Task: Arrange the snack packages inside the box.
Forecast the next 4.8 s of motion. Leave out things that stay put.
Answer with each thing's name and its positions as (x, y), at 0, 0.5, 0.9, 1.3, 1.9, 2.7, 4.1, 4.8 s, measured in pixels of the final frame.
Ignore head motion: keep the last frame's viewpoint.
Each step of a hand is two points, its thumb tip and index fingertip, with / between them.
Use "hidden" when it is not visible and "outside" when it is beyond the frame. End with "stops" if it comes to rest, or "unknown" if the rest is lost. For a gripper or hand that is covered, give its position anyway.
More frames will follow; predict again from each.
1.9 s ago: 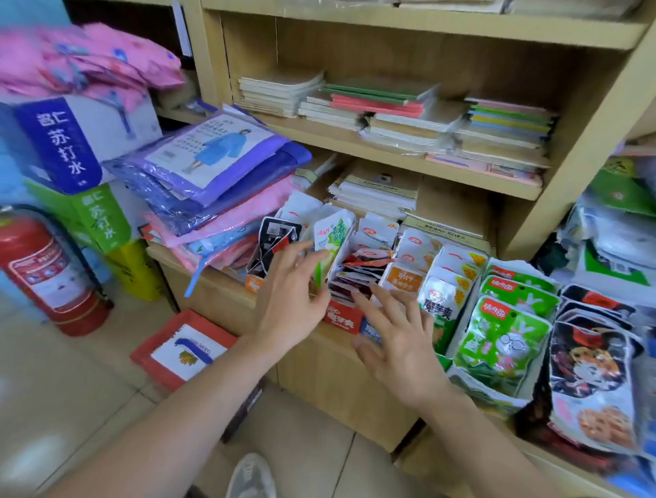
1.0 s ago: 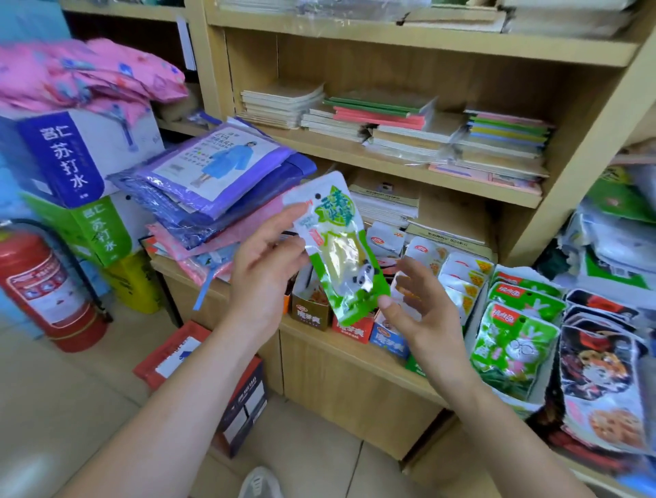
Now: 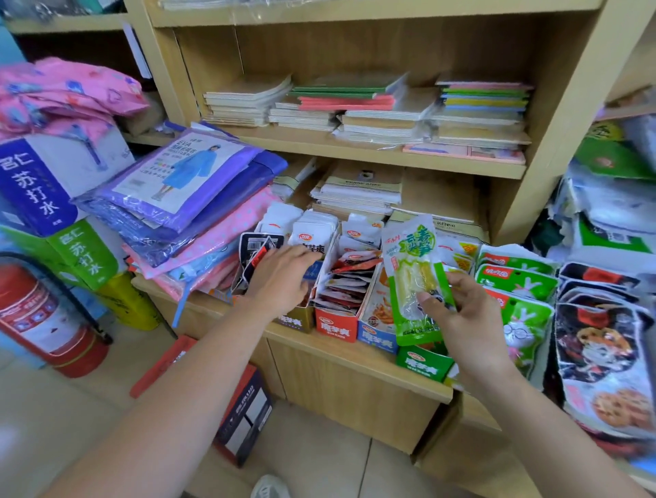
green and white panda snack packet: (415, 282) (432, 293) (522, 350) outside outside outside outside hidden
blue and white snack packet: (311, 257) (306, 275) (318, 274) (555, 398) outside outside outside outside
left hand: (307, 278)/(320, 247) (303, 279)/(304, 275) (298, 255)/(300, 247) (498, 351)/(520, 356) outside outside (617, 455)/(630, 438) (260, 313)/(250, 283)
right hand: (419, 292)/(431, 281) (428, 300)/(442, 284) (508, 343)/(517, 318) outside outside outside outside (375, 350)/(368, 330)

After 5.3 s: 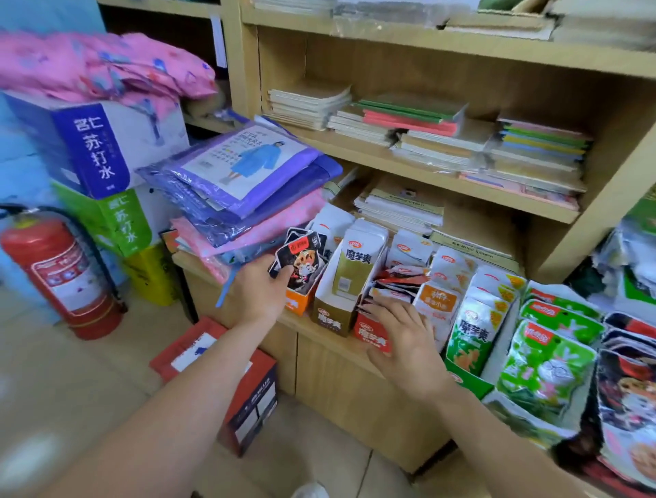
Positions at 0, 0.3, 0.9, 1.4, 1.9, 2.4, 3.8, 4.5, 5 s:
pair of black lotus root snack packets: (300, 259) (292, 229) (385, 297) (423, 292) (426, 288) (428, 285) outside outside outside
single black snack packet: hidden (315, 269) (315, 269) (317, 257) (316, 260) (295, 218) outside outside outside
left hand: (289, 265)/(282, 277) (274, 233)/(272, 243) (368, 274)/(363, 284) (303, 267)/(295, 259) (304, 272)/(297, 271) (285, 233)/(279, 246) (655, 380)/(639, 379) (649, 459)/outside (633, 410)/(644, 398)
right hand: (366, 343)/(365, 305) (365, 325)/(374, 286) (389, 314)/(392, 294) (420, 304)/(430, 287) (419, 297)/(440, 275) (424, 289)/(459, 266) outside outside outside

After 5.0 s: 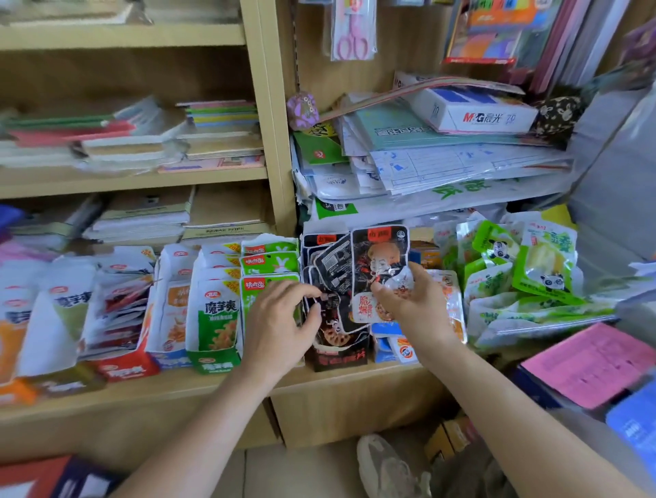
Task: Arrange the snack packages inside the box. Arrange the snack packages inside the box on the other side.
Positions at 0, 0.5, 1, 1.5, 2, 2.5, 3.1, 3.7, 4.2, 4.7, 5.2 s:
green and white panda snack packet: (545, 262) (545, 262) (545, 262) (546, 249) (509, 241) (520, 263) (520, 263) hidden hidden hidden hidden
pair of black lotus root snack packets: (371, 272) (359, 278) (333, 278) (336, 269) (336, 270) (346, 273) stops
orange and white snack display box: (10, 334) (10, 334) (10, 334) (10, 334) (10, 334) (10, 334) (10, 334) (10, 334) (10, 334) (10, 334) outside
left hand: (315, 306)/(317, 294) (333, 329)/(330, 292) (326, 325)/(329, 280) (360, 309)/(340, 273) (364, 312)/(338, 277) (351, 316)/(345, 292) (208, 371)/(206, 344) (113, 398)/(88, 348) (92, 368)/(101, 355) (6, 415)/(4, 392) (17, 419)/outside
right hand: (374, 282)/(408, 257) (364, 284)/(374, 285) (355, 291)/(369, 260) (469, 292)/(504, 265) (448, 295)/(469, 265) (448, 326)/(447, 307) (289, 374)/(282, 356) (196, 384)/(193, 351) (172, 354)/(171, 344) (102, 384)/(92, 366) (34, 355)/(44, 340)

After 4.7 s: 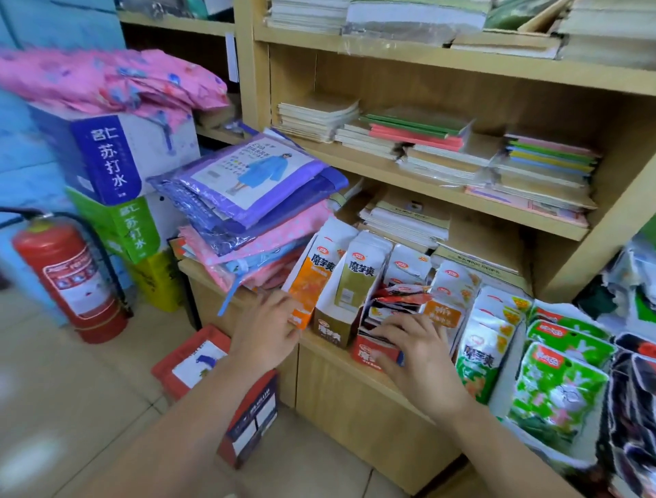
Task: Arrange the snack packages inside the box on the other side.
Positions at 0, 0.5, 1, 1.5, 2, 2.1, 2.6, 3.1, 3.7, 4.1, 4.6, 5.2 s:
orange and white snack display box: (316, 272) (310, 280) (298, 284) (290, 287) (297, 275) (296, 271) (300, 266) stops
olive and white snack display box: (351, 290) (351, 290) (351, 290) (351, 290) (351, 290) (351, 290) (342, 289) (342, 277) (338, 269) stops
olive and white konjac snack packet: (358, 275) (358, 275) (358, 275) (358, 275) (358, 275) (358, 275) (352, 280) (358, 263) (347, 280) (347, 280) (347, 280) (338, 280)
left hand: (298, 330)/(301, 312) (304, 339)/(292, 320) (304, 326)/(282, 282) (309, 324)/(278, 292) (307, 312)/(283, 284) (308, 311)/(281, 282) (330, 318)/(295, 273) (331, 315)/(294, 277) (382, 348)/(375, 323) (378, 336)/(376, 339) (345, 301)/(346, 302) (343, 271)/(342, 273)
right hand: (374, 357)/(374, 337) (354, 307)/(362, 298) (315, 271)/(317, 233) (304, 278)/(308, 258) (318, 264)/(322, 214) (320, 256)/(324, 204) (363, 265)/(368, 240) (370, 257)/(371, 228) (398, 301)/(399, 243) (390, 302)/(388, 249) (394, 291)/(388, 263) (371, 260)/(368, 259)

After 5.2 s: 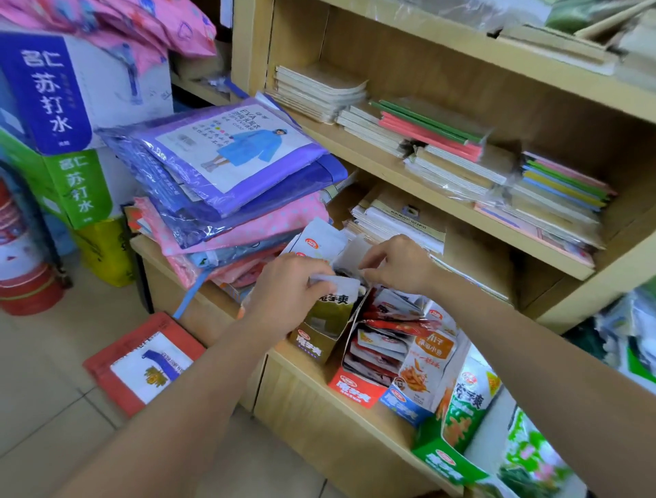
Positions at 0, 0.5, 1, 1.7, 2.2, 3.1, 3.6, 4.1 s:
orange and white snack display box: (305, 249) (305, 249) (305, 249) (305, 249) (305, 249) (293, 291) (289, 282) (287, 286)
olive and white konjac snack packet: (332, 303) (333, 287) (316, 285) (335, 296) (332, 295) hidden hidden hidden
olive and white konjac snack packet: hidden hidden (346, 275) (361, 277) (361, 278) (339, 290) (349, 287) (340, 293)
left hand: (335, 284)/(332, 285) (329, 257)/(332, 251) (299, 261)/(309, 255) (327, 274)/(322, 273) (325, 271)/(322, 268) (319, 256)/(327, 251) (275, 278)/(281, 254) (252, 275)/(276, 265)
right hand: (365, 271)/(361, 270) (350, 271)/(346, 251) (361, 257)/(362, 255) (369, 268)/(362, 256) (377, 259)/(372, 254) (367, 270)/(361, 266) (367, 260)/(365, 262) (332, 262)/(337, 240)

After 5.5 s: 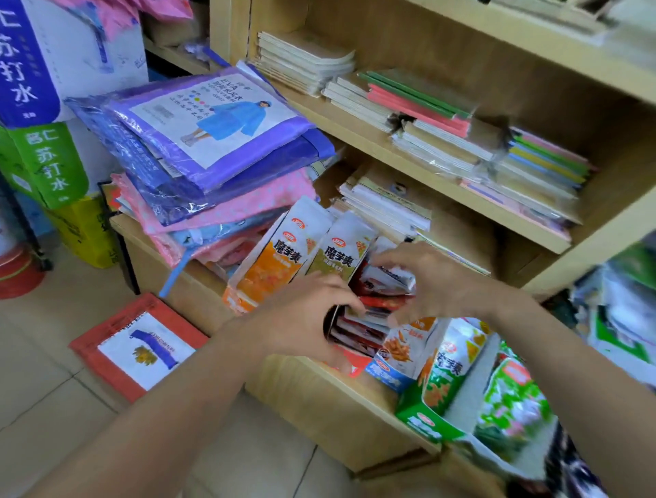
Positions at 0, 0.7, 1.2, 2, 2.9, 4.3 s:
red and white konjac snack packet: (384, 302) (389, 273) (392, 298) (356, 249) (382, 279) (381, 293)
left hand: (354, 363)/(364, 311) (359, 330)/(349, 325) (379, 277)/(352, 281) (346, 240)/(350, 235) (379, 279)/(381, 266) (375, 297)/(376, 291)
right hand: (385, 321)/(371, 268) (422, 268)/(425, 261) (425, 316)/(427, 316) (409, 281)/(418, 271) (423, 275)/(422, 274) (410, 265)/(409, 268)

